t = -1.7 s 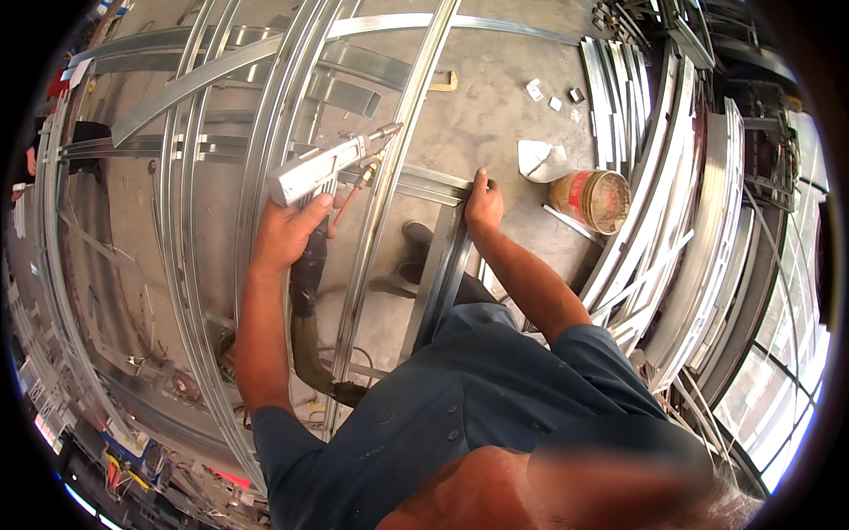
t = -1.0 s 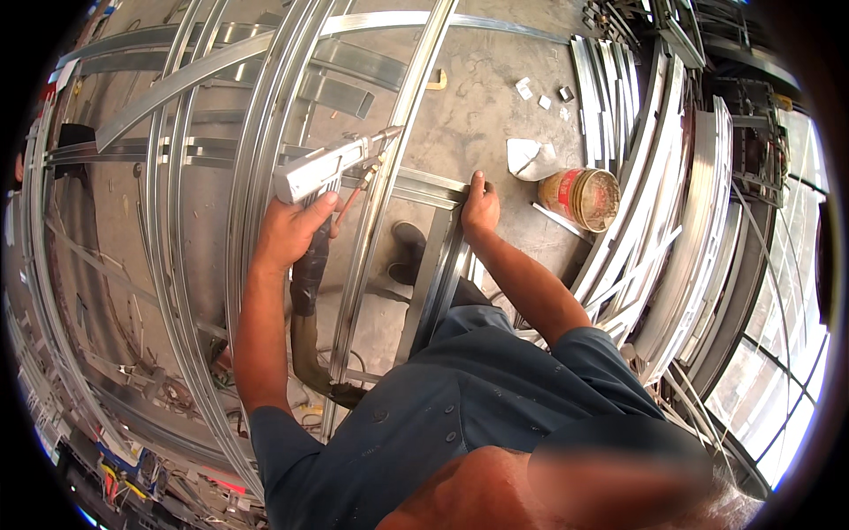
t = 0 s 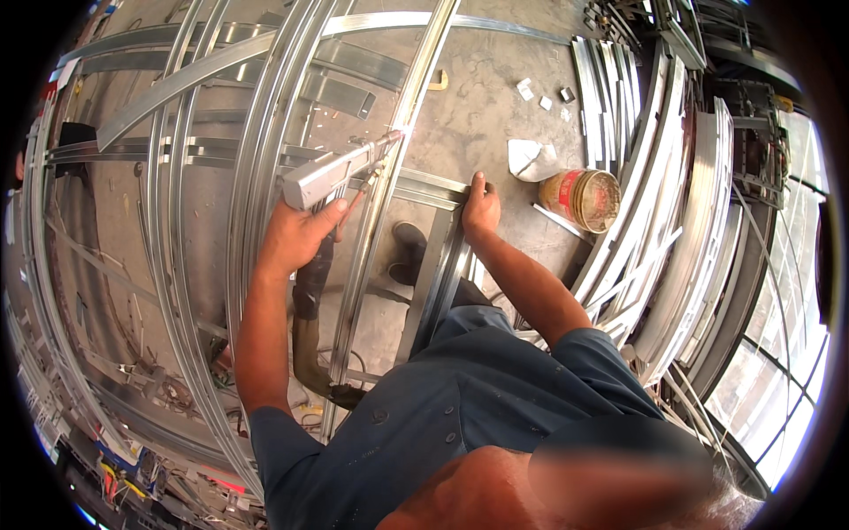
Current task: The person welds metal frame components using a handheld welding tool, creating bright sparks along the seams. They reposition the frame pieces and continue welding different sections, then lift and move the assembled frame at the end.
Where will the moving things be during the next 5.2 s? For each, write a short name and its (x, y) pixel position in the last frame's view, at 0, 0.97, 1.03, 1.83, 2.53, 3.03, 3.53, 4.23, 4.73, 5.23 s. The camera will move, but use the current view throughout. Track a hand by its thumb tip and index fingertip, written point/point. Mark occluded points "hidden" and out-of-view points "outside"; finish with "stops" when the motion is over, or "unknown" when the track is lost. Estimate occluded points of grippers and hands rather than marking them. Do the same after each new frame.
handheld laser welding gun: (332, 174) (301, 175) (296, 172) (371, 49) (405, 0) outside outside outside stops
left hand: (343, 202)/(342, 181) (316, 207)/(317, 188) (311, 204)/(314, 186) (382, 72)/(381, 68) (414, 16)/(414, 26) (415, 7)/(413, 11) (418, 6)/(414, 5) (425, 4)/(424, 5) stops
right hand: (479, 173)/(482, 185) (479, 173)/(482, 185) (479, 173)/(481, 185) (472, 190)/(470, 196) (472, 197)/(471, 199) (470, 198)/(469, 196) unknown

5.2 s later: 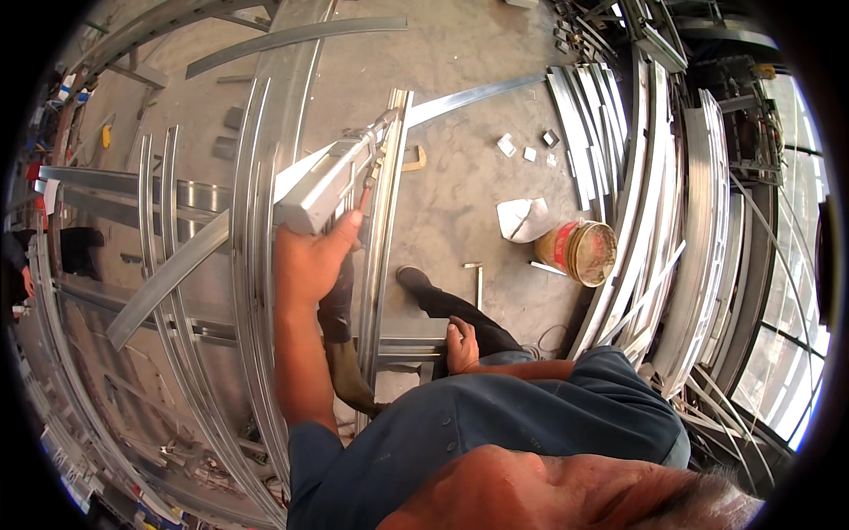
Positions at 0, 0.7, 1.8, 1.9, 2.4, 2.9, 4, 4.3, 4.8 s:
handheld laser welding gun: (333, 183) (425, 176) (427, 171) (428, 172) (429, 177) (426, 181) (414, 301) (423, 303) (424, 305)
left hand: (357, 216)/(353, 200) (429, 220)/(399, 166) (431, 218)/(399, 162) (432, 220)/(399, 163) (432, 226)/(398, 168) (435, 228)/(403, 172) (424, 336)/(388, 297) stops

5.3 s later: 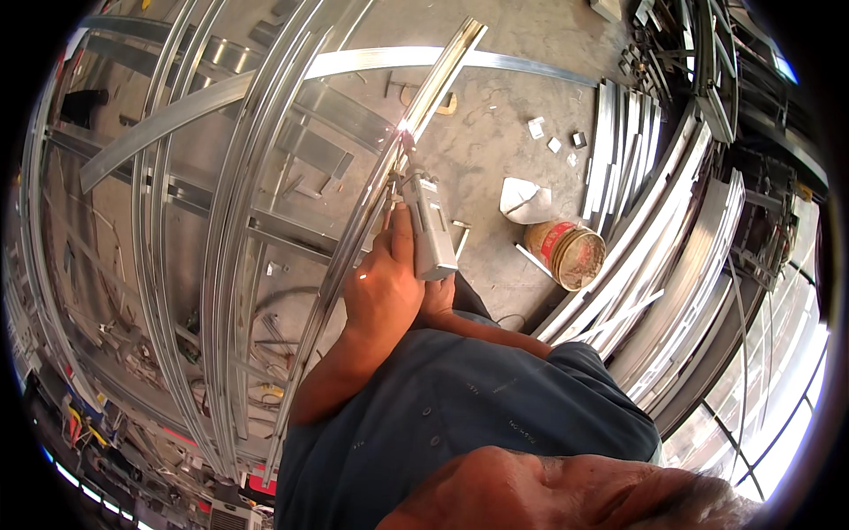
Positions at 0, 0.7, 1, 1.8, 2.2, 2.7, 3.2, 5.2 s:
handheld laser welding gun: (426, 223) (459, 261) (457, 314) (359, 441) (354, 493) (339, 484) (301, 438) (303, 392)
long steel channel rail: (313, 327) (313, 327) (313, 327) (313, 327) (313, 327) (239, 406) (188, 472) (188, 472)
pair of long steel rails: (151, 285) (151, 285) (151, 285) (151, 285) (151, 285) (151, 285) (151, 285) (181, 346)
left hand: (413, 262)/(398, 200) (438, 303)/(432, 243) (438, 362)/(426, 298) (373, 453)/(346, 448) (364, 484)/(348, 496) (352, 479)/(339, 487) (321, 442)/(298, 440) (313, 405)/(303, 398)
right hand: (434, 264)/(436, 257) (432, 265)/(433, 258) (430, 263)/(432, 256) (385, 295)/(396, 277) (303, 405)/(303, 403) (251, 410)/(246, 402) (283, 370)/(281, 353) (176, 361)/(167, 337)

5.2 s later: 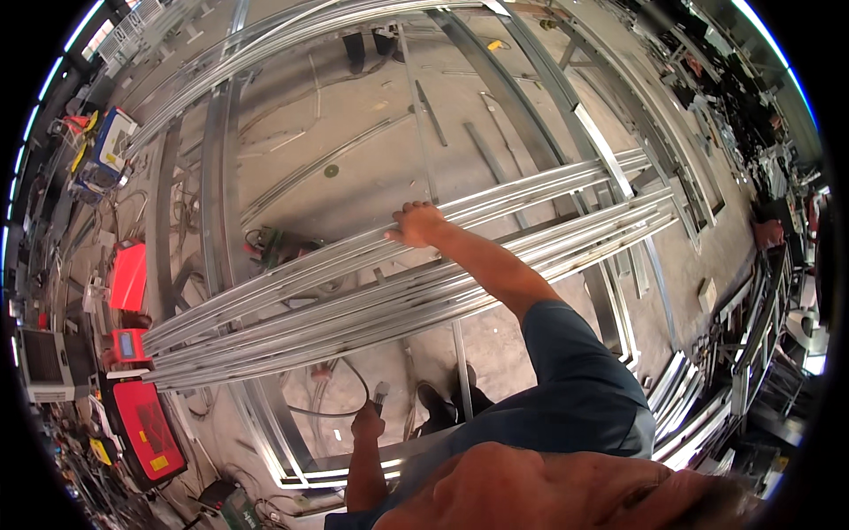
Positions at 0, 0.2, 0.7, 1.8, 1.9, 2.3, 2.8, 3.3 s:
handheld laser welding gun: (378, 400) (378, 399) (354, 410) (275, 420) stops
pair of long steel rails: (398, 236) (377, 243) (324, 220) (324, 220) (324, 220) (354, 205) (355, 222) (351, 230)
left hand: (375, 418)/(369, 405) (378, 416)/(370, 404) (374, 460)/(348, 441) (311, 459)/(289, 458) stops
right hand: (386, 234)/(397, 215) (382, 221)/(391, 195) (412, 226)/(417, 195) (360, 298)/(358, 246) (356, 266)/(359, 214) (356, 196)/(375, 184) (358, 218)/(376, 211) (347, 202)/(357, 178)

